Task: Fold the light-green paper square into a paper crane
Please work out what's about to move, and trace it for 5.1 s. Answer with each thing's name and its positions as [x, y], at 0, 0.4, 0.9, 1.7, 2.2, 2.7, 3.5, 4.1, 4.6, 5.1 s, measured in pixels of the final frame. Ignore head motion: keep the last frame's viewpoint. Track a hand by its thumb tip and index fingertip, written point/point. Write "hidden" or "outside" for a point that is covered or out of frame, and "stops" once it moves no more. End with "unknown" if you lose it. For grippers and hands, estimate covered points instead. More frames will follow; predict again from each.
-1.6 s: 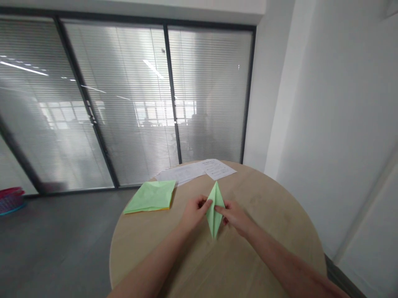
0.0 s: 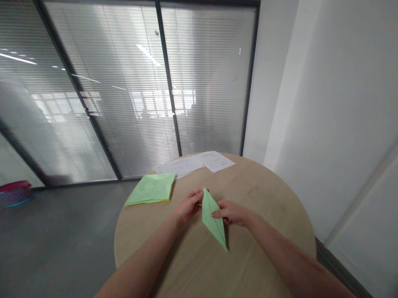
folded light-green origami paper: [213, 218] [213, 219] [212, 211] [215, 199] [216, 197] [213, 200] [212, 199] [213, 202] [213, 201] [209, 198]
left hand: [205, 192]/[207, 193] [204, 194]/[207, 195] [207, 189]/[210, 191] [210, 194]/[208, 196] [209, 194]/[209, 193] [213, 198]/[207, 196] [211, 194]/[207, 200] [211, 193]/[208, 201] [213, 198]/[212, 203] [210, 196]/[210, 199]
right hand: [211, 217]/[212, 217] [212, 219]/[213, 219] [208, 207]/[210, 210] [215, 195]/[215, 198] [216, 193]/[216, 198] [213, 197]/[214, 201] [211, 200]/[212, 201] [210, 202]/[213, 206] [211, 202]/[212, 205] [216, 195]/[213, 189]

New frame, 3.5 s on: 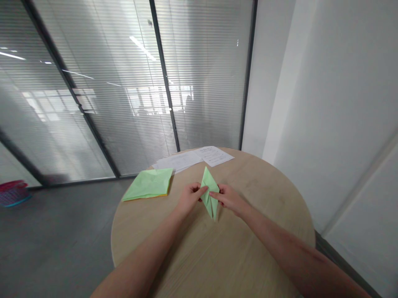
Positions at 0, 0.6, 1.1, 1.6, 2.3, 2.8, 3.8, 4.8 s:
right hand: [209, 193]/[210, 195] [208, 196]/[211, 199] [209, 196]/[210, 199] [214, 188]/[211, 183] [214, 190]/[213, 188] [212, 189]/[210, 191] [208, 194]/[210, 196] [204, 202]/[209, 207]

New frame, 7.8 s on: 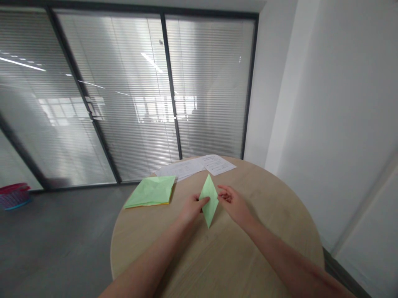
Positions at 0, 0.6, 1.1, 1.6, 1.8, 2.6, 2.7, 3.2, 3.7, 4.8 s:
folded light-green origami paper: [211, 199] [210, 202] [212, 204] [212, 208] [212, 205] [212, 202] [211, 201] [212, 202] [213, 205] [213, 211]
right hand: [219, 198]/[216, 188] [216, 200]/[215, 191] [215, 201]/[216, 203] [217, 196]/[219, 203] [217, 196]/[219, 202] [214, 200]/[214, 202] [213, 201]/[213, 203] [212, 200]/[216, 206] [213, 201]/[215, 206] [212, 208]/[214, 212]

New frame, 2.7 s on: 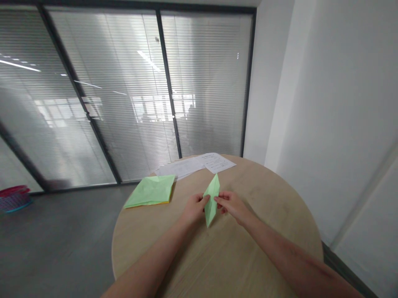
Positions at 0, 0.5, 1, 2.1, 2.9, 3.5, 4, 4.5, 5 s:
folded light-green origami paper: [211, 199] [212, 200] [213, 203] [213, 209] [218, 200] [215, 196] [219, 196] [216, 200] [215, 201]
left hand: [213, 195]/[212, 205] [202, 189]/[213, 202] [214, 197]/[215, 205] [211, 194]/[210, 200] [216, 206]/[213, 211] [220, 207]/[217, 212] [212, 194]/[216, 196] [216, 200]/[215, 202] [216, 199]/[214, 202]
right hand: [213, 199]/[213, 201] [212, 198]/[216, 204] [213, 199]/[215, 204] [212, 206]/[214, 210] [218, 196]/[221, 201] [215, 198]/[217, 202] [218, 194]/[222, 200] [215, 199]/[219, 194] [215, 199]/[216, 198]

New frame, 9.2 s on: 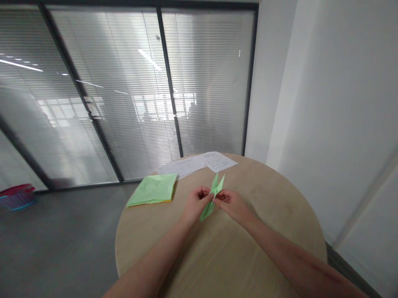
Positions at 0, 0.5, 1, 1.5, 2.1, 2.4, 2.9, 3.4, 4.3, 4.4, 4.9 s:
folded light-green origami paper: [212, 199] [214, 195] [216, 200] [216, 199] [217, 203] [216, 205] [214, 209] [213, 213] [215, 216] stops
left hand: [216, 194]/[211, 195] [214, 195]/[213, 195] [215, 196]/[213, 197] [217, 197]/[214, 200] [216, 195]/[216, 191] [216, 195]/[215, 198] [214, 192]/[213, 198] [210, 189]/[210, 195] [215, 195]/[213, 201] [212, 192]/[211, 199] [196, 180]/[197, 183]
right hand: [213, 199]/[214, 200] [216, 197]/[218, 188] [215, 196]/[216, 193] [216, 197]/[216, 193] [214, 198]/[211, 194] [213, 201]/[211, 200] [211, 201]/[212, 208] [209, 207]/[212, 214] [210, 208]/[215, 215] stops

